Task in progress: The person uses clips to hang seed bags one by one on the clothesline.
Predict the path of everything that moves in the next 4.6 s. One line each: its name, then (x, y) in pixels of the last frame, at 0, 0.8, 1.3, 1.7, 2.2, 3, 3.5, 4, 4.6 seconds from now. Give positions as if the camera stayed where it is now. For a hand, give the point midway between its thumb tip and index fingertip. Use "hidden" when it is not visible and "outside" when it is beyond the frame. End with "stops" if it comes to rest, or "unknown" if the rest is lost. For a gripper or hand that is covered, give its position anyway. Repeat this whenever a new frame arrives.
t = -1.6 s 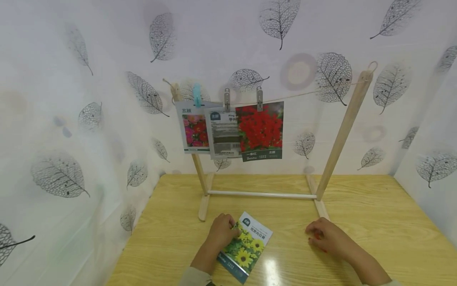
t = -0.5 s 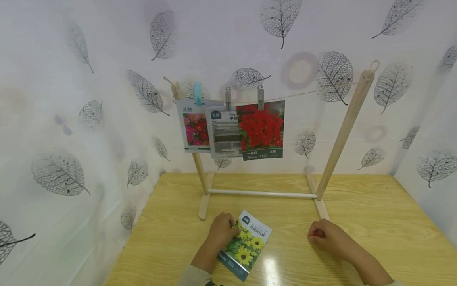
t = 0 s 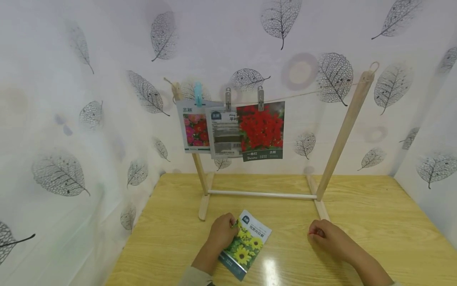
yellow sunflower seed bag: (244, 245) (242, 239) (245, 234) (246, 229) (248, 226) (247, 223) stops
red clothespin: hidden hidden (312, 230) (311, 230) (310, 230) (309, 229) (309, 227) (309, 223) (310, 220)
left hand: (237, 228) (236, 221) (237, 217) (238, 213) (238, 213) (239, 211) (239, 209) stops
right hand: (311, 237) (309, 237) (308, 233) (307, 233) (306, 232) (305, 229) (305, 226) (305, 222) (307, 218)

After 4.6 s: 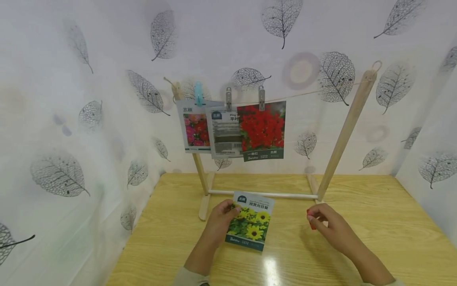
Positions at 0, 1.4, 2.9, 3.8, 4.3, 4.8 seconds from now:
yellow sunflower seed bag: (250, 221) (253, 212) (257, 205) (261, 204) (264, 203) (264, 199)
red clothespin: (311, 220) (314, 209) (312, 198) (312, 189) (311, 185) (309, 180)
left hand: (241, 207) (243, 198) (246, 192) (251, 190) (252, 189) (252, 185)
right hand: (308, 218) (311, 208) (310, 199) (309, 192) (309, 188) (309, 183)

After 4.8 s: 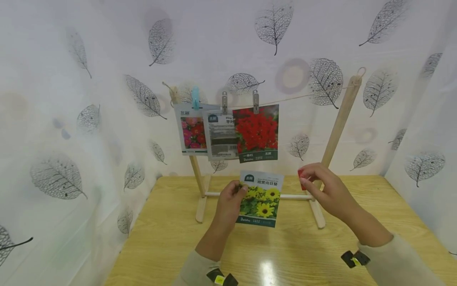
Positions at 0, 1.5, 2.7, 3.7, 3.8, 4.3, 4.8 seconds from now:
yellow sunflower seed bag: (259, 199) (263, 195) (269, 188) (273, 179) (274, 178) (277, 173) (280, 168)
red clothespin: (302, 180) (307, 165) (311, 145) (317, 126) (317, 124) (317, 114) (316, 106)
left hand: (248, 186) (252, 181) (257, 173) (259, 166) (259, 166) (262, 160) (265, 155)
right hand: (302, 183) (308, 164) (313, 145) (319, 123) (319, 121) (320, 110) (317, 101)

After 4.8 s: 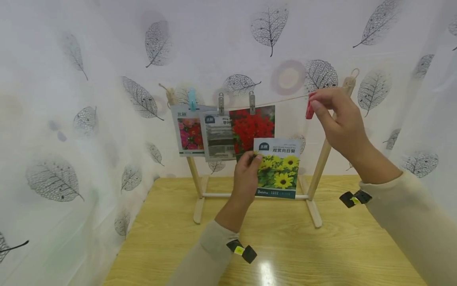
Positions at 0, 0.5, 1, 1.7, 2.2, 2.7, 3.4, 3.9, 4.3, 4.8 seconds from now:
yellow sunflower seed bag: (276, 168) (276, 161) (276, 155) (279, 148) (283, 143) (283, 141) (285, 139) stops
red clothespin: (311, 106) (307, 97) (303, 88) (296, 84) (292, 87) (289, 91) (288, 96) (288, 99) stops
left hand: (262, 155) (261, 149) (262, 143) (265, 137) (268, 131) (269, 128) stops
right hand: (312, 101) (309, 92) (306, 81) (297, 74) (291, 76) (289, 79) (288, 86) (288, 88) stops

